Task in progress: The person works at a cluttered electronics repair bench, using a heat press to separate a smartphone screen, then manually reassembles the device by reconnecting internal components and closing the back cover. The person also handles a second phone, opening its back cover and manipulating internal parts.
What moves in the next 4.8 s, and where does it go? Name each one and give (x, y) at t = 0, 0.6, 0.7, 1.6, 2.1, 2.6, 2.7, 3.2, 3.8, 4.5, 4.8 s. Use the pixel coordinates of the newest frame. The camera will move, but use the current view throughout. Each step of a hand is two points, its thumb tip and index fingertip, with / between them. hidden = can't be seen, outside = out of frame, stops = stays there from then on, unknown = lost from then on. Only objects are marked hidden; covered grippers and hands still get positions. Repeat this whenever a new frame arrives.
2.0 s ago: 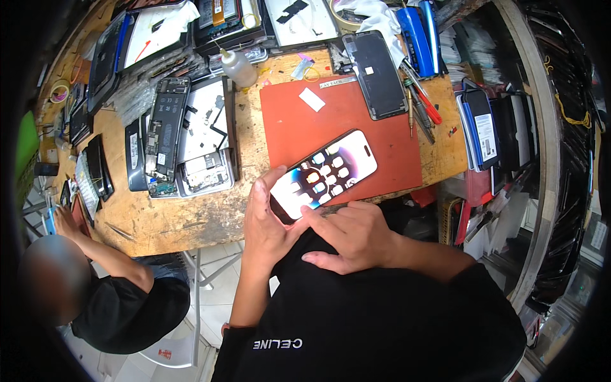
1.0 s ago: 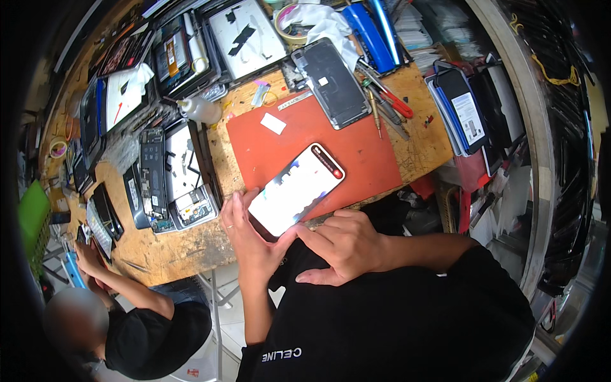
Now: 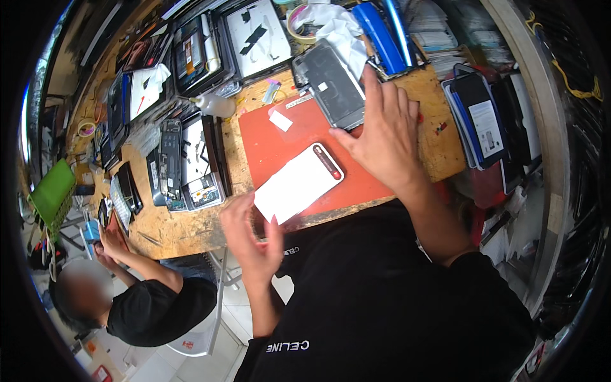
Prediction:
assembled smartphone with working screen: (299, 183) (299, 183) (299, 183) (299, 183) (299, 183) (303, 183) (308, 181) (273, 49) (260, 47) stops
black phone display panel: (331, 85) (320, 96) (319, 98) (404, 101) (404, 99) (394, 96) (393, 97) (397, 100) (400, 103) (349, 90) (331, 132)
open phone body with exposed battery: (171, 162) (171, 162) (171, 162) (171, 162) (171, 162) (171, 162) (171, 162) (171, 162) (171, 162) (316, 202) (312, 188)
left hand: (271, 215)/(247, 198) (260, 216)/(231, 192) (256, 219)/(226, 197) (169, 219)/(112, 226) (220, 220)/(222, 212) (295, 223)/(281, 187) (305, 214)/(285, 167) (287, 64)/(244, 37) (178, 149)/(153, 141) (296, 232)/(288, 185) (284, 212)/(273, 194)
right hand: (338, 129)/(368, 68) (329, 134)/(346, 92) (330, 122)/(341, 93) (431, 131)/(430, 108) (431, 125)/(429, 99) (425, 120)/(424, 97) (422, 122)/(421, 98) (421, 125)/(418, 101) (427, 127)/(421, 101) (388, 109)/(383, 89) (371, 124)/(364, 103)

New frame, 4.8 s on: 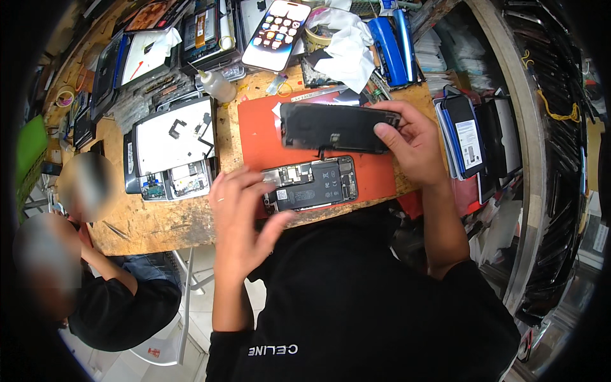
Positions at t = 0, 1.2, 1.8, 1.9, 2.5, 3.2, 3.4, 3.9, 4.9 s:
black phone display panel: (339, 129) (301, 146) (300, 149) (300, 149) (298, 151) (302, 173) (303, 170) stops
left hand: (275, 209)/(267, 188) (283, 201)/(284, 184) (277, 201)/(281, 185) (280, 206)/(284, 189) (290, 203)/(294, 179) (300, 211)/(299, 182) (306, 208)/(306, 182) (306, 212)/(305, 185) (307, 209)/(304, 187)
right hand: (374, 128)/(368, 108) (333, 142)/(324, 127) unknown

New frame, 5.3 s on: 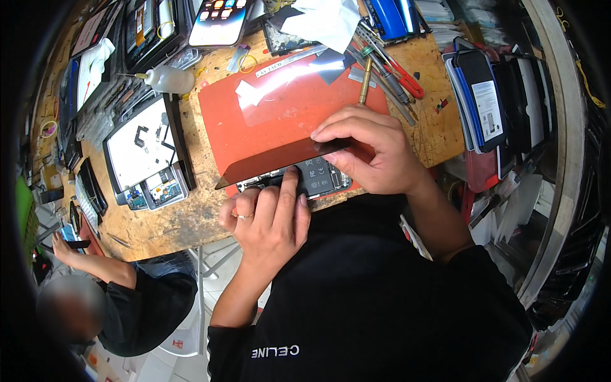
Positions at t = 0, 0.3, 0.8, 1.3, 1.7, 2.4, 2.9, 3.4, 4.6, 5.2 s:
black phone display panel: (282, 159) (282, 160) (282, 163) (283, 163) (282, 162) (282, 163) (278, 158) (296, 171) stops
left hand: (299, 197)/(290, 171) (297, 197)/(289, 172) (296, 202)/(288, 173) (301, 204)/(289, 176) (299, 201)/(288, 177) (295, 201)/(286, 177) (289, 211)/(291, 191) (255, 214)/(226, 140) (246, 215)/(234, 147) (246, 216)/(237, 147)
right hand: (327, 157)/(321, 140) (329, 157)/(322, 141) (329, 161)/(320, 140) (332, 161)/(321, 140) (331, 160)/(320, 139) (331, 161)/(318, 139) (333, 159)/(323, 142) (346, 184)/(329, 158) (363, 184)/(350, 160) (346, 211)/(346, 179)

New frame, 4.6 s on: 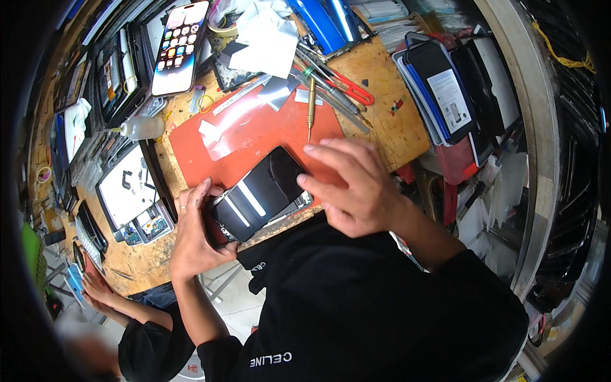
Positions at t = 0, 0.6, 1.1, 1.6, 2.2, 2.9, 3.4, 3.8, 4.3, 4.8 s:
right hand: (329, 197)/(311, 177) (317, 225)/(310, 196) (329, 221)/(325, 201) (359, 157)/(354, 149) (355, 155)/(351, 150) (352, 150)/(350, 148) stops

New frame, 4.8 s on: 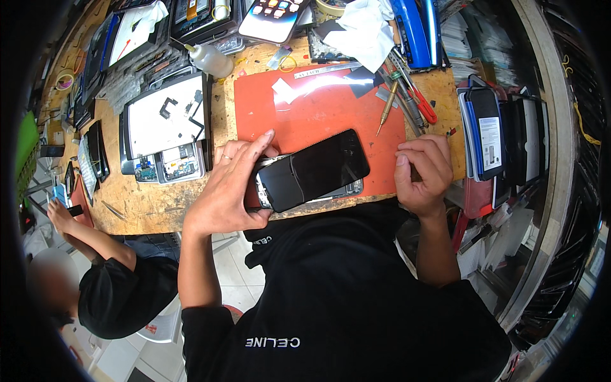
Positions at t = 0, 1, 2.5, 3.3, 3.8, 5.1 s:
black phone display panel: (313, 170) (313, 172) (308, 153) (308, 154) (310, 172) (312, 171)
left hand: (258, 211)/(270, 131) (285, 209)/(256, 152) (263, 175)/(263, 151) (274, 180)/(266, 149) (267, 210)/(266, 150) (269, 207)/(279, 128)
right hand: (403, 157)/(403, 155) (378, 200)/(376, 196) (299, 199)/(298, 169) (296, 196)/(299, 169) (360, 210)/(355, 200) (390, 151)/(388, 144)

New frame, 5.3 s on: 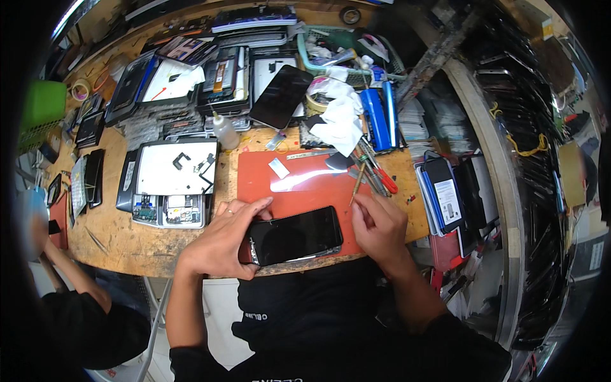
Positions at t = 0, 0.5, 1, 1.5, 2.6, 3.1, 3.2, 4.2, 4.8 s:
clear plastic film: (305, 183) (313, 166) (339, 72) hidden hidden hidden hidden hidden hidden
left hand: (252, 269)/(269, 199) (251, 265)/(267, 197) (249, 265)/(266, 197) (251, 264)/(267, 197) (246, 268)/(266, 199) (246, 269)/(265, 200) (247, 269)/(266, 200) (243, 269)/(263, 198) (259, 272)/(250, 219)
right hand: (357, 208)/(356, 198) (335, 174)/(332, 170) (350, 72)/(343, 74) (339, 86)/(337, 84) (329, 104)/(327, 93) (312, 215)/(287, 160) (303, 194)/(290, 151) (302, 169)/(297, 151) (300, 175)/(297, 152)

